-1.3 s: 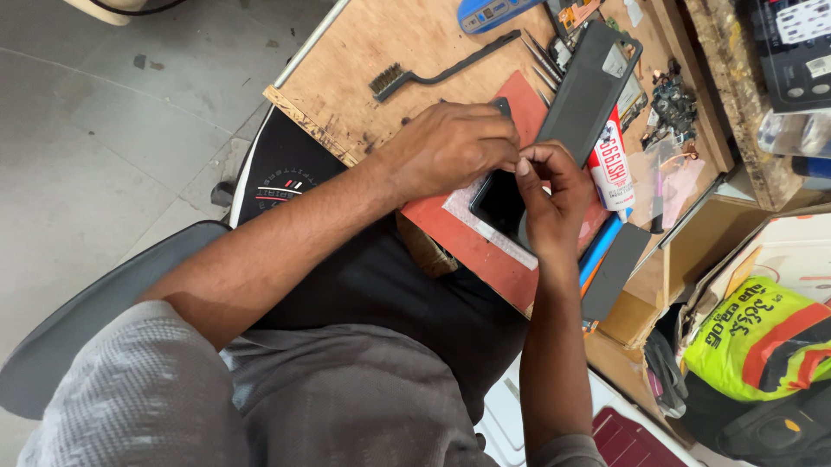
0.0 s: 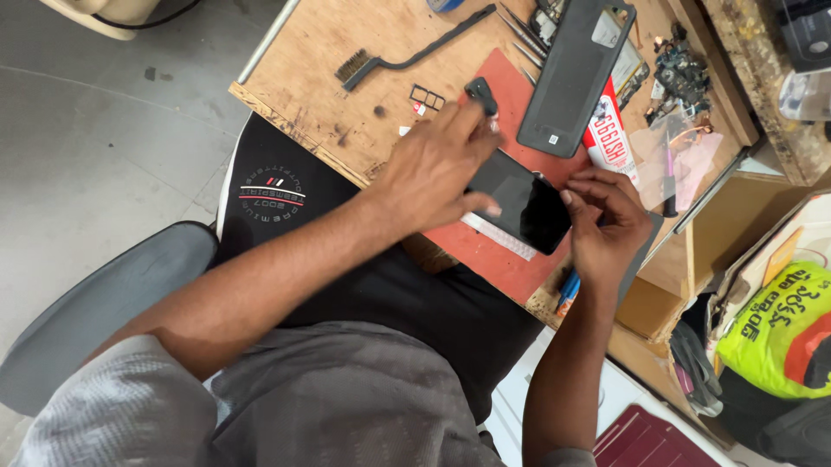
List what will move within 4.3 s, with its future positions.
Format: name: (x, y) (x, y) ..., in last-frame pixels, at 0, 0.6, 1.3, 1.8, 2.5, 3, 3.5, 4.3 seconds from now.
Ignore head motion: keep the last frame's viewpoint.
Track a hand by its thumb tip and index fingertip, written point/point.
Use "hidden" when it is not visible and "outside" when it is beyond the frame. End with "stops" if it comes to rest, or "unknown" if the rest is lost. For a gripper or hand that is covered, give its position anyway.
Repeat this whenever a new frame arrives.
black smartphone: (517, 202) (510, 192) (499, 200) (500, 201) (506, 205) stops
left hand: (493, 213)/(490, 142) (510, 188)/(512, 143) (503, 185)/(494, 160) (499, 181)/(500, 151) (506, 187)/(502, 157) stops
right hand: (566, 193)/(573, 183) (535, 210)/(544, 204) (517, 172)/(516, 163) (518, 186)/(512, 141) (542, 216)/(523, 169) (542, 216)/(520, 169) (527, 196)/(513, 151) (552, 250)/(536, 211)

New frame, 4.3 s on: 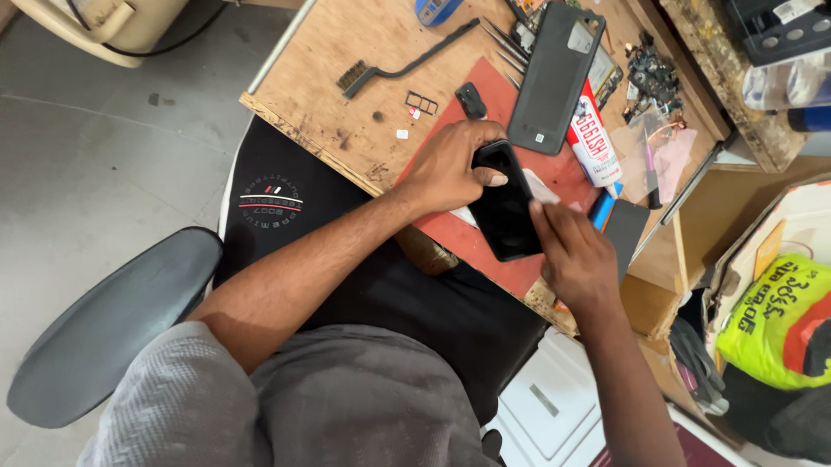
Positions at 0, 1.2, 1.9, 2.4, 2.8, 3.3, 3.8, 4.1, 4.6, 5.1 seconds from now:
right hand: (550, 240)/(534, 201) (530, 187)/(514, 149) (555, 250)/(542, 215) (540, 225)/(525, 183) (550, 241)/(540, 211) (551, 212)/(530, 180) (515, 184)/(517, 174) (570, 203)/(574, 192) (527, 251)/(540, 222) (520, 231)/(531, 196)

